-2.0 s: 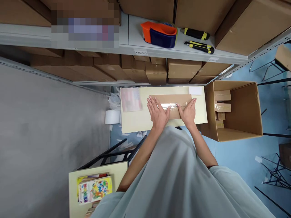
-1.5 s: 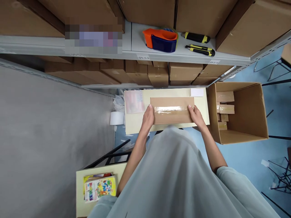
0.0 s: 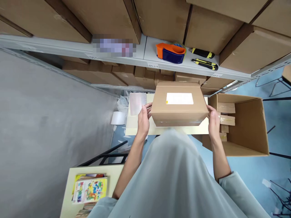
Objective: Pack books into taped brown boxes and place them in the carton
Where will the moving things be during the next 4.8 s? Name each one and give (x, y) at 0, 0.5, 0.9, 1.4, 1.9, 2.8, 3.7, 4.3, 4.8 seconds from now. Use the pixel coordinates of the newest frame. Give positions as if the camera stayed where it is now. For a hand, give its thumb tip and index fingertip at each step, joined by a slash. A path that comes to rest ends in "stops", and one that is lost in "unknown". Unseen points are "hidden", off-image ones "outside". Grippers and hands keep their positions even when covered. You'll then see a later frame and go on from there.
small brown cardboard box: (179, 104) (172, 112) (172, 113) (176, 109) (174, 113) (174, 115) (175, 116) (185, 119) (185, 119)
right hand: (212, 111)/(205, 106) (188, 122)/(187, 118) (188, 115)/(187, 114) (200, 111)/(192, 111) (199, 116)/(190, 117) (199, 117)/(198, 118) (180, 106)/(181, 104) (128, 109)/(132, 106) (136, 107)/(141, 106)

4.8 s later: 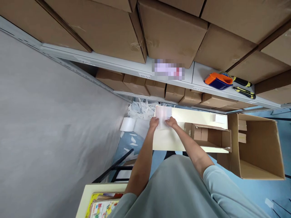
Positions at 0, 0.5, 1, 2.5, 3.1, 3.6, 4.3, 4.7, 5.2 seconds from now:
small brown cardboard box: (210, 137) (210, 137) (210, 137) (210, 137) (210, 137) (210, 137) (202, 131) stops
pink striped book in plastic sleeve: (163, 117) (165, 118) (198, 132) (218, 138) (220, 136) (218, 132) (210, 135) (201, 135) (207, 134)
right hand: (166, 121)/(168, 119) (168, 121)/(171, 117) (222, 137)/(218, 140) (235, 153)/(229, 154) (235, 141)/(229, 135) (242, 142)/(235, 136) (223, 139)/(217, 134) (210, 135)/(203, 132) (217, 134)/(212, 129)

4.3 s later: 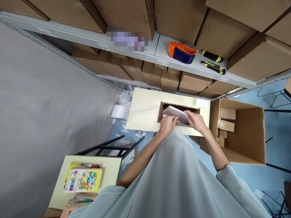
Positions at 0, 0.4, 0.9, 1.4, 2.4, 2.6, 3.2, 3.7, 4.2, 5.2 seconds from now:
left hand: (177, 117)/(177, 119) (177, 124)/(178, 122) (161, 116)/(159, 110) (160, 122)/(158, 115) (171, 125)/(169, 117) (171, 124)/(169, 116) (171, 122)/(160, 104) (166, 112)/(166, 107) (166, 110)/(165, 106) (163, 108)/(159, 106)
right hand: (186, 117)/(182, 113) (182, 116)/(177, 115) (186, 114)/(183, 110) (197, 102)/(196, 102) (194, 108)/(192, 105) (195, 110)/(193, 108) (192, 107)/(190, 108) (193, 115)/(193, 113) (191, 116)/(192, 114) (188, 113)/(190, 113)

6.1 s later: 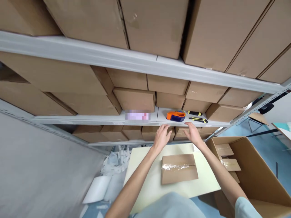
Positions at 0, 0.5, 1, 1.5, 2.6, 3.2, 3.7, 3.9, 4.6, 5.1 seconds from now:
orange and blue tape dispenser: (176, 116) (174, 116) (183, 140) (189, 160) (183, 173) (181, 176) (185, 182) (189, 174) (180, 165) (179, 164)
left hand: (170, 131)/(171, 126) (174, 124)/(175, 120) (180, 152)/(181, 148) (186, 173)/(186, 169) (178, 165)/(178, 165) (174, 166)/(174, 168) (170, 172)/(171, 174) (162, 169)/(163, 170) (161, 167)/(161, 171) (164, 166)/(164, 168)
right hand: (184, 129)/(183, 124) (176, 120)/(176, 116) (182, 144)/(182, 142) (187, 166)/(184, 166) (184, 183)/(182, 175) (183, 186)/(181, 179) (186, 185)/(192, 188) (189, 177)/(196, 180) (178, 167)/(187, 169) (176, 167)/(186, 167)

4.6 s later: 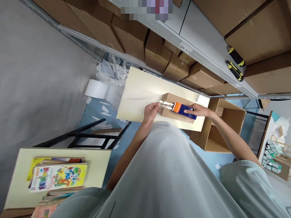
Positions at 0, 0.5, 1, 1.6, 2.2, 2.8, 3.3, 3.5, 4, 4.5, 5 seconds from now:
orange and blue tape dispenser: (184, 110) (182, 109) (182, 110) (185, 111) (211, 118) (208, 117) (203, 118) (201, 118) (210, 103) (215, 40) (208, 45)
left hand: (162, 103)/(160, 105) (163, 103)/(162, 103) (169, 112)/(164, 100) (174, 118)/(169, 98) (172, 116)/(166, 98) (172, 113)/(166, 97) (172, 116)/(165, 97) (172, 116)/(166, 97) (197, 125)/(208, 105) (208, 81)/(213, 51) (206, 84)/(207, 60)
right hand: (183, 112)/(188, 116) (180, 111)/(188, 114) (180, 112)/(187, 116) (183, 115)/(187, 117) (211, 121)/(209, 123) (208, 120)/(206, 121) unknown

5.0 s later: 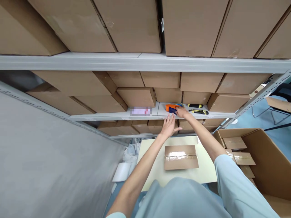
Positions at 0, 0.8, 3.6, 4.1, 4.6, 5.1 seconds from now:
left hand: (181, 127)/(176, 115) (182, 159)/(173, 150) (166, 154)/(167, 152) (166, 155)/(166, 157) (169, 154)/(170, 156) (167, 159)/(168, 158)
right hand: (176, 112)/(176, 109) (203, 153)/(202, 146) (195, 152)/(194, 150) (198, 155)/(199, 152) (198, 155)/(198, 149) (199, 160)/(197, 157)

